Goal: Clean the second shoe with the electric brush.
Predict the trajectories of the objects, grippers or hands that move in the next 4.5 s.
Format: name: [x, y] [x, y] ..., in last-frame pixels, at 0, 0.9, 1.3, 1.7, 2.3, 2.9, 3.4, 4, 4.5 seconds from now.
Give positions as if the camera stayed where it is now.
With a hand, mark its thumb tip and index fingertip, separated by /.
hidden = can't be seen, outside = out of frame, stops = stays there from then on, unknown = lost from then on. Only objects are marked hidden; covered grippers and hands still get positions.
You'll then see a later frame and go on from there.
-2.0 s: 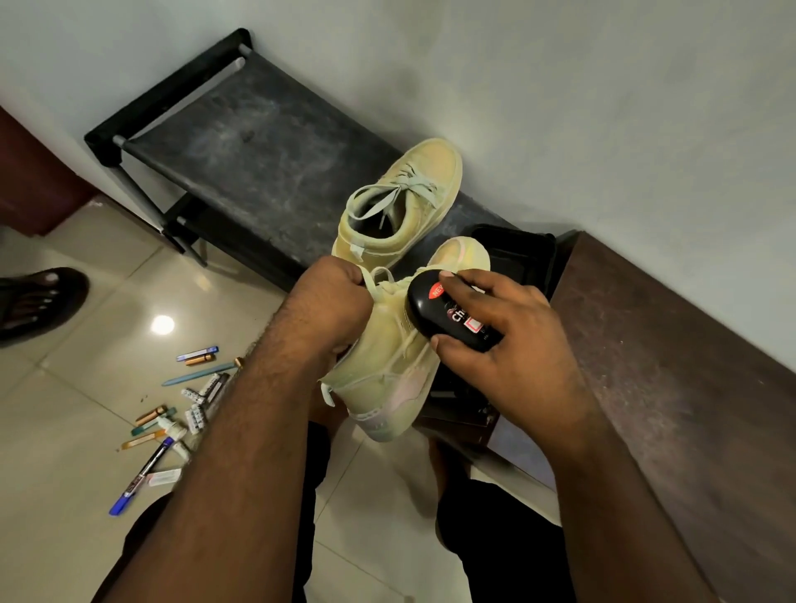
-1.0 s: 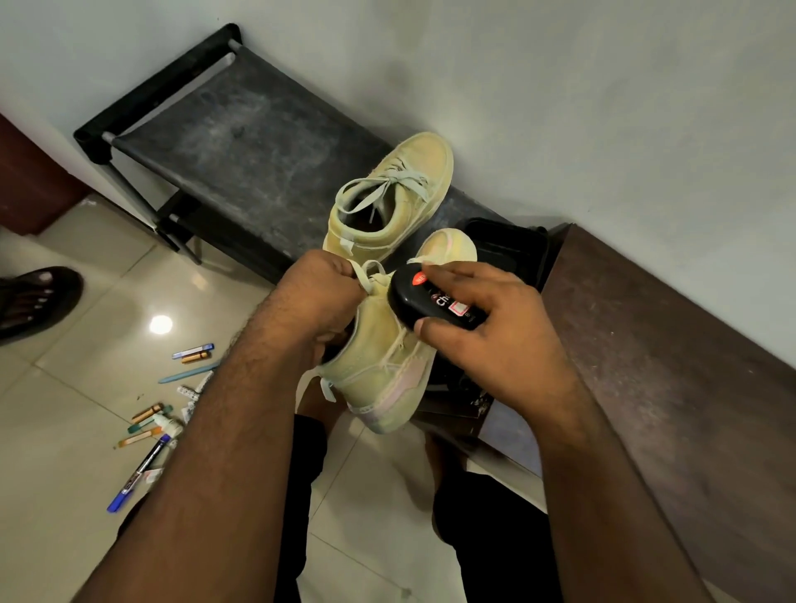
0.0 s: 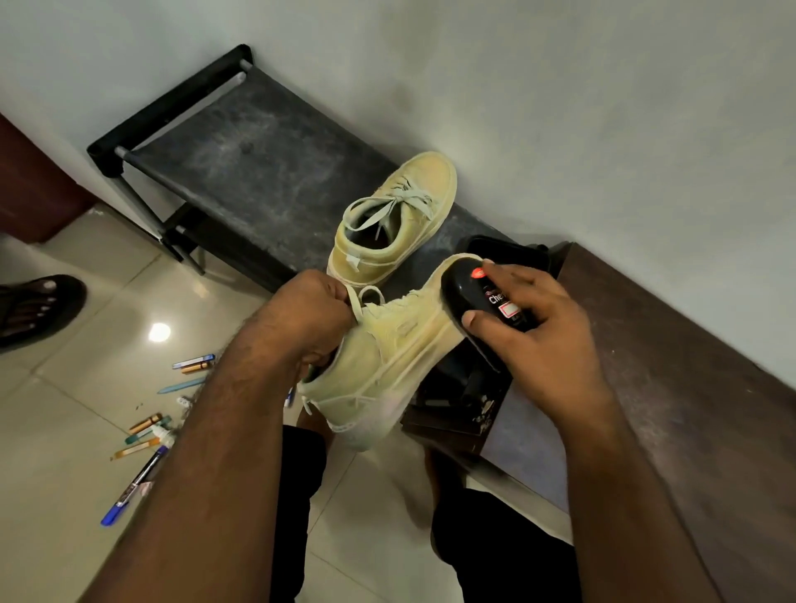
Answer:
pale yellow lace-up sneaker: [389, 346] [384, 336] [383, 326] [388, 325] [352, 340] [335, 336] [340, 334] [340, 337] [329, 338]
black shoe brush with red logo: [489, 303] [485, 300] [403, 401] [406, 381] [474, 320] [441, 323] [481, 305] [417, 319] [387, 330]
left hand: [353, 316]/[370, 320] [332, 301]/[350, 294] [336, 302]/[355, 300] [326, 298]/[347, 296] [299, 282]/[329, 280] [284, 280]/[308, 266] [282, 279]/[307, 268] [304, 267]/[315, 260] [309, 270]/[320, 278]
right hand: [467, 313]/[479, 263] [464, 329]/[478, 261] [398, 438]/[370, 365] [395, 417]/[372, 345] [455, 343]/[464, 273] [420, 346]/[424, 281] [457, 321]/[470, 265] [396, 340]/[406, 279] [356, 346]/[379, 285]

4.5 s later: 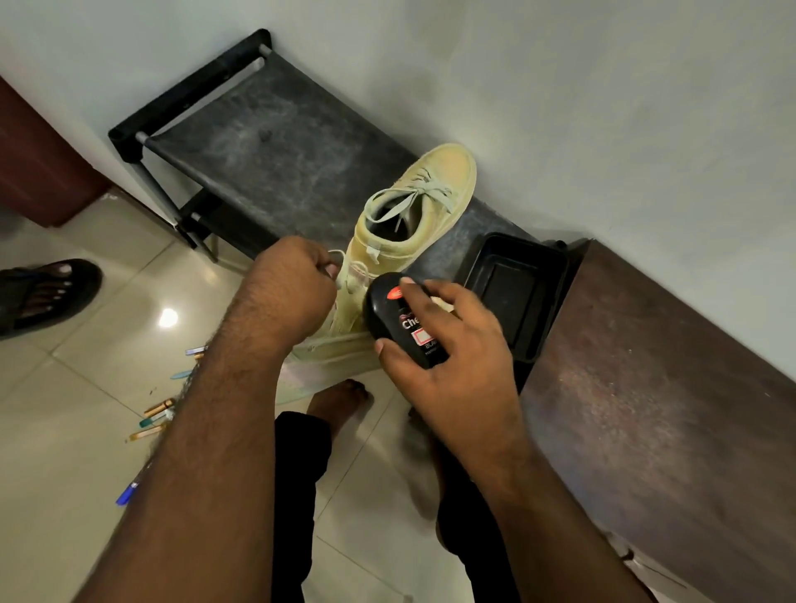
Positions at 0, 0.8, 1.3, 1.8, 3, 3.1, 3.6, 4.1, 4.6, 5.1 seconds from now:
pale yellow lace-up sneaker: [348, 329] [348, 332] [353, 325] [351, 327] [355, 328] [356, 327] [357, 328] [358, 329] [365, 332] [365, 323]
black shoe brush with red logo: [409, 323] [404, 336] [381, 361] [486, 331] [472, 325] [509, 320] [484, 325] [479, 324] [482, 293] [352, 422]
left hand: [331, 261]/[341, 270] [335, 260]/[345, 268] [336, 265]/[346, 276] [328, 262]/[345, 271] [328, 257]/[336, 258] [328, 256]/[336, 257] [326, 254]/[332, 255] [330, 257]/[334, 258] [333, 255]/[337, 258] [324, 256]/[330, 263]
right hand: [379, 339]/[402, 278] [367, 351]/[401, 288] [350, 373]/[369, 306] [468, 345]/[466, 294] [452, 347]/[453, 292] [487, 335]/[493, 284] [464, 332]/[485, 277] [459, 305]/[501, 264] [461, 282]/[519, 247] [328, 475]/[320, 372]

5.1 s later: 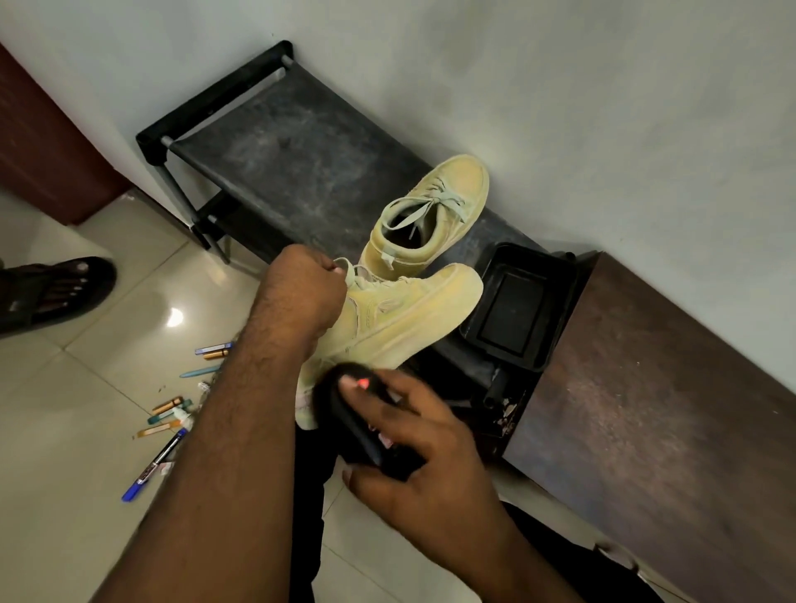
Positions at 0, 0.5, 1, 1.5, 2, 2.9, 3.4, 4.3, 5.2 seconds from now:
pale yellow lace-up sneaker: [379, 327] [380, 324] [384, 324] [372, 333] [364, 326] [365, 310] [367, 314] [366, 319] [374, 320]
black shoe brush with red logo: [369, 423] [413, 386] [473, 325] [493, 325] [488, 339] [493, 322] [466, 341] [435, 324] [449, 329]
left hand: [342, 260]/[347, 268] [342, 259]/[349, 274] [346, 257]/[348, 260] [359, 266]/[371, 269] [330, 276]/[334, 276] [340, 261]/[354, 273] [373, 270]/[353, 282] [372, 270]/[351, 280] [371, 268]/[360, 282]
right hand: [345, 474]/[340, 373] [410, 431]/[378, 359] [465, 360]/[463, 295] [477, 355]/[484, 293] [475, 366]/[470, 302] [477, 343]/[475, 284] [451, 365]/[448, 302] [412, 333]/[435, 284] [436, 352]/[425, 304]

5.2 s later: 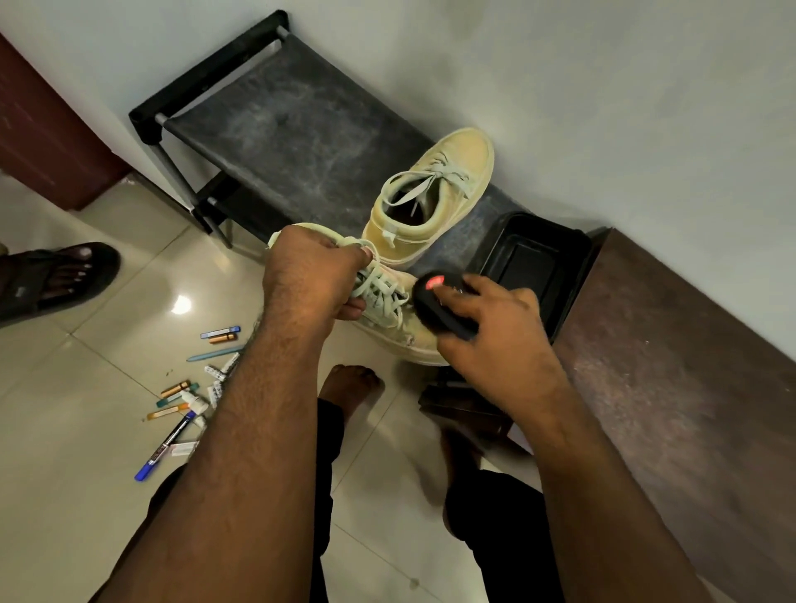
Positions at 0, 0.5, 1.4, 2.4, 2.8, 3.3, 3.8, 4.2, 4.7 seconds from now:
pale yellow lace-up sneaker: [376, 298] [373, 299] [380, 299] [391, 301] [393, 291] [392, 289] [395, 288] [345, 295] [381, 290]
black shoe brush with red logo: [453, 307] [472, 340] [480, 328] [508, 338] [449, 360] [481, 319] [537, 299] [483, 379] [498, 341]
left hand: [373, 245]/[361, 260] [369, 243]/[358, 256] [365, 239]/[363, 255] [383, 257]/[371, 260] [367, 242]/[359, 256] [371, 243]/[363, 257] [368, 238]/[364, 251] [326, 218]/[327, 228] [381, 187]/[363, 223]
right hand: [439, 330]/[429, 282] [466, 363]/[440, 305] [460, 336]/[504, 274] [484, 338]/[562, 286] [414, 368]/[494, 291] [427, 332]/[525, 254] [521, 272]/[580, 223] [468, 379]/[462, 297] [490, 353]/[476, 271]

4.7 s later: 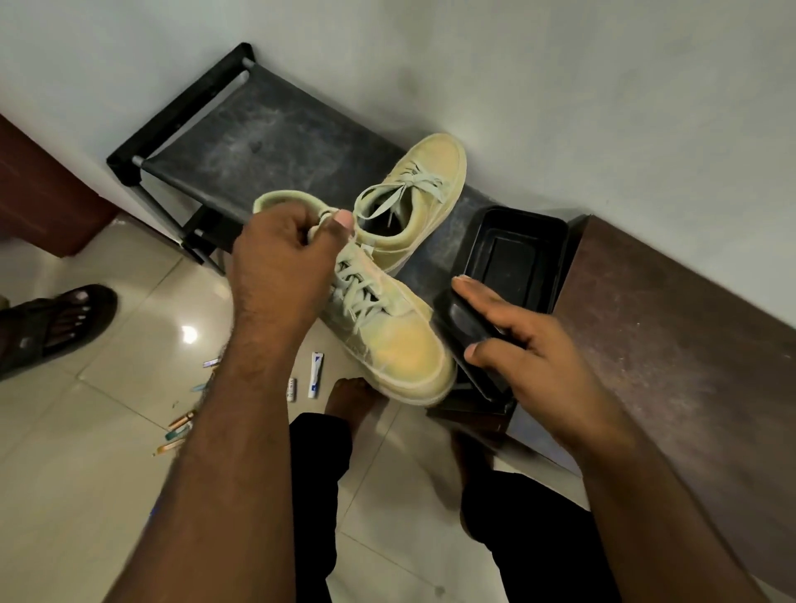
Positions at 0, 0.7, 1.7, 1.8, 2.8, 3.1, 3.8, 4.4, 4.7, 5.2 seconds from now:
pale yellow lace-up sneaker: [359, 305] [356, 314] [340, 281] [326, 270] [390, 341] [369, 335] [391, 375] [393, 376] [398, 376] [383, 368]
black shoe brush with red logo: [476, 342] [452, 325] [534, 285] [516, 308] [453, 247] [414, 321] [497, 398] [464, 380] [466, 353] [453, 360]
left hand: [347, 204]/[335, 241] [341, 198]/[327, 239] [256, 182]/[252, 218] [229, 179]/[230, 220] [375, 203]/[349, 249] [344, 188]/[324, 244] [420, 232]/[389, 280] [426, 253]/[395, 298] [430, 244]/[401, 292] [420, 243]/[397, 276]
right hand: [469, 356]/[449, 276] [436, 330]/[433, 255] [525, 286]/[581, 210] [500, 327]/[555, 233] [439, 255]/[468, 186] [395, 351]/[402, 256] [512, 446]/[479, 372] [487, 410]/[434, 331] [479, 393]/[441, 310] [469, 401]/[427, 316]

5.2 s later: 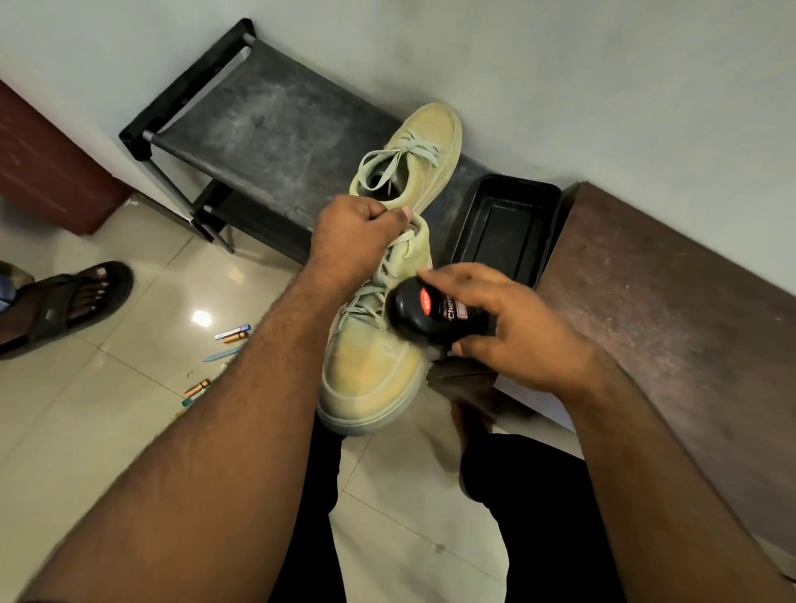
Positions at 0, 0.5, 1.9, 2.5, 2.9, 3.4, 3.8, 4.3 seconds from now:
pale yellow lace-up sneaker: [377, 323] [379, 322] [386, 321] [386, 324] [389, 320] [397, 321] [397, 324] [406, 336]
black shoe brush with red logo: [439, 311] [450, 369] [453, 334] [452, 330] [451, 321] [457, 311] [457, 319] [466, 284]
left hand: [410, 204]/[389, 237] [409, 202]/[388, 237] [410, 206]/[386, 237] [409, 206]/[384, 236] [412, 203]/[395, 236] [416, 208]/[396, 238] [421, 214]/[401, 246] [453, 245]/[415, 271]
right hand: [455, 350]/[414, 269] [480, 405]/[418, 335] [456, 378]/[426, 315] [465, 371]/[437, 281] [440, 332]/[463, 255] [430, 295]/[466, 255] [430, 311]/[475, 258] [442, 280]/[481, 227]

